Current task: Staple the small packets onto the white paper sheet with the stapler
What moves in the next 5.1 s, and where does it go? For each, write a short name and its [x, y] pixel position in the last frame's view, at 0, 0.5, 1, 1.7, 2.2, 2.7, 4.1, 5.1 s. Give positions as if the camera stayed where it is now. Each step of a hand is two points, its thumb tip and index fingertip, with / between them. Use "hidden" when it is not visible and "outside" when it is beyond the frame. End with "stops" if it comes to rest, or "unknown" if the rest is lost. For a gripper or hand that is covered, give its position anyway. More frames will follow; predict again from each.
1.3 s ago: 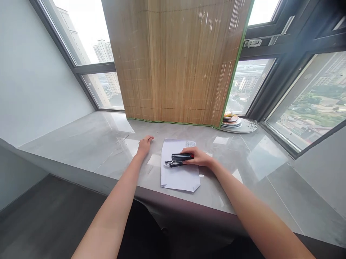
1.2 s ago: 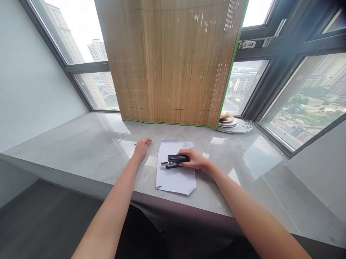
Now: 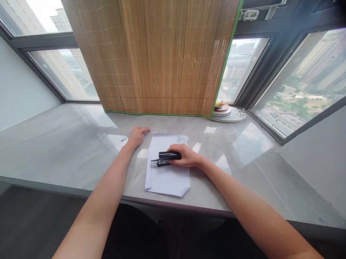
black stapler with orange button: [168, 158] [169, 159] [171, 162] [175, 156] [177, 156] [177, 156] [183, 158] [169, 159]
silver strip of staples: hidden hidden [145, 144] [151, 152] [153, 156] hidden hidden hidden
left hand: [146, 131]/[151, 131] [145, 131]/[150, 130] [147, 144]/[148, 136] [158, 152]/[158, 145] [164, 155]/[163, 152] [163, 156]/[162, 154] [164, 159]/[163, 153] [153, 149]/[158, 149]
right hand: [171, 162]/[169, 158] [172, 162]/[169, 159] [172, 163]/[169, 159] [175, 156]/[172, 152] [175, 156]/[174, 153] [175, 156]/[173, 152] [180, 159]/[178, 153] [170, 158]/[168, 154]

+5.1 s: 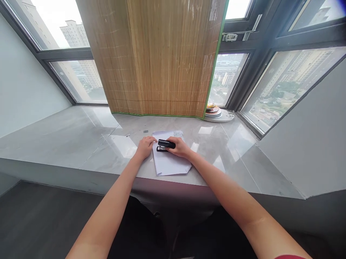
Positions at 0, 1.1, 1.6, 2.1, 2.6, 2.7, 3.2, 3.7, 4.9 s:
black stapler with orange button: [165, 145] [174, 152] [174, 155] [169, 152] [143, 152] [154, 149] [178, 159] stops
silver strip of staples: hidden hidden hidden hidden hidden [143, 151] [142, 151] hidden [199, 133]
left hand: [153, 142]/[158, 143] [158, 150]/[164, 146] [150, 140]/[154, 142] [142, 142]/[148, 139] [136, 143]/[144, 137] [136, 143]/[143, 137] [136, 143]/[143, 137] [134, 143]/[140, 139] [147, 135]/[147, 135]
right hand: [167, 148]/[165, 145] [181, 149]/[182, 145] [188, 148]/[193, 156] [170, 153]/[169, 148] [153, 151]/[147, 149] [163, 149]/[157, 144] [155, 152]/[155, 149] [151, 144]/[148, 145] [201, 141]/[197, 141]

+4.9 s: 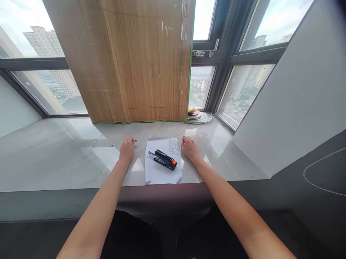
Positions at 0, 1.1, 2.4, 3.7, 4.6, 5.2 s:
black stapler with orange button: [164, 160] [163, 156] [168, 155] [183, 142] stops
silver strip of staples: [135, 140] [149, 153] hidden hidden hidden hidden
left hand: [134, 143]/[134, 143] [153, 153]/[156, 151] [157, 159]/[160, 158] [153, 151]/[152, 153] [162, 136]/[164, 137] [176, 145]/[176, 141]
right hand: [186, 143]/[182, 143] [166, 162]/[162, 153] [169, 156]/[167, 149] [183, 142]/[182, 137] [187, 144]/[185, 139] [184, 145]/[179, 139]

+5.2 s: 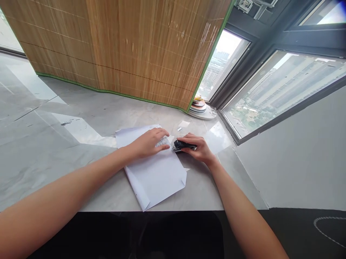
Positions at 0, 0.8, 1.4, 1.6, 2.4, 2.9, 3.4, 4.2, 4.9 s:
black stapler with orange button: [184, 146] [179, 145] [176, 146] [175, 147] [174, 149] [185, 142] [185, 132] [164, 151] [164, 151]
white paper sheet: [151, 165] [149, 164] [148, 163] [148, 163] [148, 163] [148, 163] [151, 162] [178, 173] [124, 157]
left hand: [169, 145]/[170, 138] [171, 155]/[170, 146] [171, 154]/[170, 147] [171, 154]/[171, 147] [172, 154]/[172, 145] [169, 155]/[170, 148] [139, 103]/[134, 120] [120, 95]/[115, 113] outside/[26, 107]
right hand: [180, 148]/[176, 139] [179, 144]/[172, 139] [178, 145]/[169, 141] [177, 146]/[169, 141] [175, 147]/[165, 142] [185, 146]/[183, 133] [180, 136]/[184, 132] [185, 144]/[187, 135] [120, 122]/[129, 113]

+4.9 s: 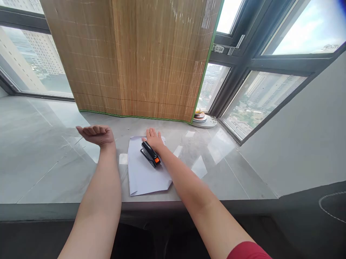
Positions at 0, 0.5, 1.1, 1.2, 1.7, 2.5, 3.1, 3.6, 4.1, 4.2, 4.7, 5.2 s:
black stapler with orange button: [151, 154] [151, 154] [151, 154] [151, 154] [151, 154] [178, 156] [174, 150] [176, 151] [176, 151] [177, 152] [174, 151] [176, 138]
white paper sheet: [148, 165] [147, 169] [180, 167] [181, 166] [175, 156] stops
left hand: [73, 127]/[91, 134] [87, 121]/[101, 131] [156, 129]/[156, 131] [153, 132]/[155, 132] [156, 131]/[159, 132] [168, 145]/[171, 144] [166, 139]/[168, 136] [166, 136]/[168, 136] [156, 126]/[163, 132] [154, 126]/[162, 131] [150, 124]/[159, 125] [162, 122]/[175, 131]
right hand: [143, 138]/[148, 130] [142, 149]/[136, 145] [174, 149]/[167, 146] [174, 150]/[166, 146] [180, 145]/[180, 150] [175, 159]/[175, 148] [175, 151]/[169, 143] [189, 150]/[180, 146] [188, 152]/[190, 146] [188, 152]/[191, 147] [175, 155]/[174, 151] [183, 142]/[173, 136]

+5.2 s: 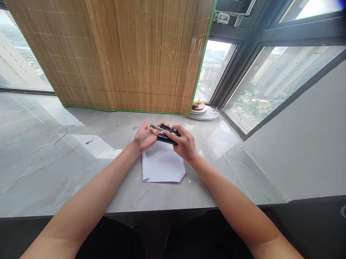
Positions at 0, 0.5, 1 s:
black stapler with orange button: [168, 135] [172, 132] [165, 153]
left hand: [150, 116]/[166, 125] [155, 122]/[162, 126] [157, 122]/[159, 122]
right hand: [176, 139]/[164, 132] [176, 137]/[169, 129] [166, 157]/[168, 154]

